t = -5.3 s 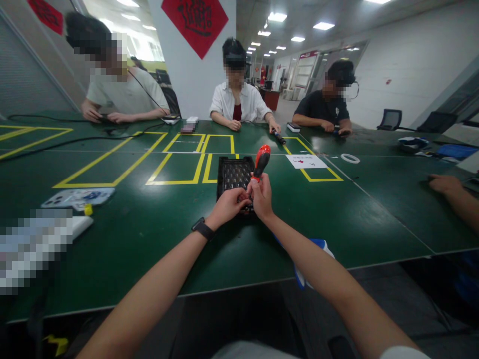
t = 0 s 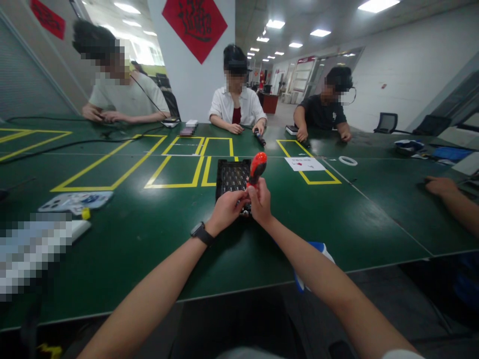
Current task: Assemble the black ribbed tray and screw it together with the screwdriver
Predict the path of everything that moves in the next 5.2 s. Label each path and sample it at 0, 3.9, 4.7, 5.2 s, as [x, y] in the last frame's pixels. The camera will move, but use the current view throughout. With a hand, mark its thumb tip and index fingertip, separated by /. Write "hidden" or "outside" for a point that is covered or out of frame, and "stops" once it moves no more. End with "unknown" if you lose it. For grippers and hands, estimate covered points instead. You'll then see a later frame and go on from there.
red and black screwdriver: [255, 174] [210, 188] stops
black ribbed tray: [234, 186] [342, 197] stops
left hand: [247, 200]/[247, 202] [212, 202]/[207, 211] stops
right hand: [252, 187]/[249, 181] [369, 219]/[367, 219] [365, 226]/[361, 225] [362, 225]/[362, 227]

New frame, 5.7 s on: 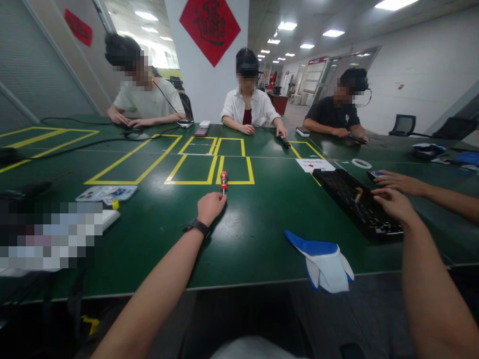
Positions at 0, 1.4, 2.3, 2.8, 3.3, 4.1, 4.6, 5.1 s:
red and black screwdriver: [224, 183] [224, 183] [221, 180] [260, 169] [267, 178] [275, 188] [275, 189] [274, 185]
black ribbed tray: [356, 200] hidden [256, 198] [255, 202] [257, 199] stops
small tan strip-shaped part: [358, 194] hidden hidden hidden hidden hidden [239, 171] [252, 191]
left hand: [226, 196]/[222, 203] [226, 196]/[222, 204] [226, 189]/[226, 197] [248, 192]/[242, 196] [236, 185]/[235, 176] [242, 177]/[242, 175] [240, 167]/[239, 171] [258, 188]/[258, 192]

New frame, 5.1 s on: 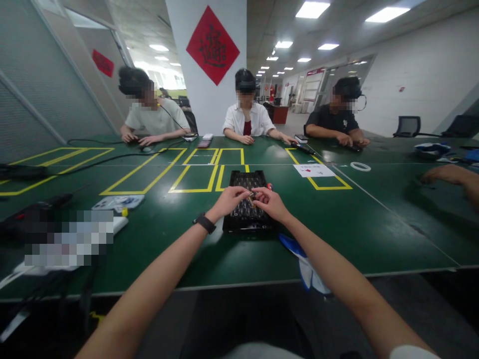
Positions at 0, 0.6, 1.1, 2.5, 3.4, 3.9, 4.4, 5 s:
small tan strip-shaped part: [250, 197] [250, 201] [241, 206] [240, 218] stops
left hand: [249, 193]/[250, 197] [247, 197]/[246, 201] [228, 198]/[233, 188] stops
right hand: [255, 203]/[253, 191] [252, 205]/[253, 203] [249, 208]/[249, 207] [246, 219]/[245, 217] stops

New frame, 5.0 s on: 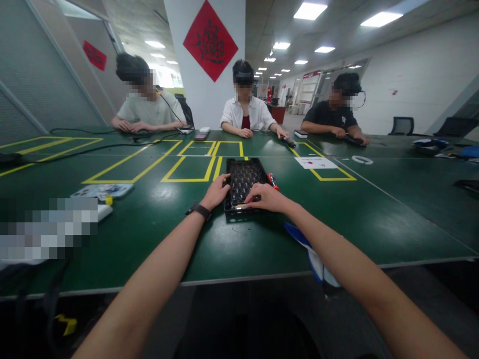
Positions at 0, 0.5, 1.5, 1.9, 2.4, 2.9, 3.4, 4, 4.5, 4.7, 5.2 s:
left hand: [228, 186]/[232, 176] [228, 186]/[232, 176] [229, 187]/[234, 181] [229, 186]/[234, 182] [230, 186]/[235, 186] [230, 186]/[235, 185] [236, 194]/[236, 193] [239, 188]/[240, 189] [237, 188]/[237, 191] stops

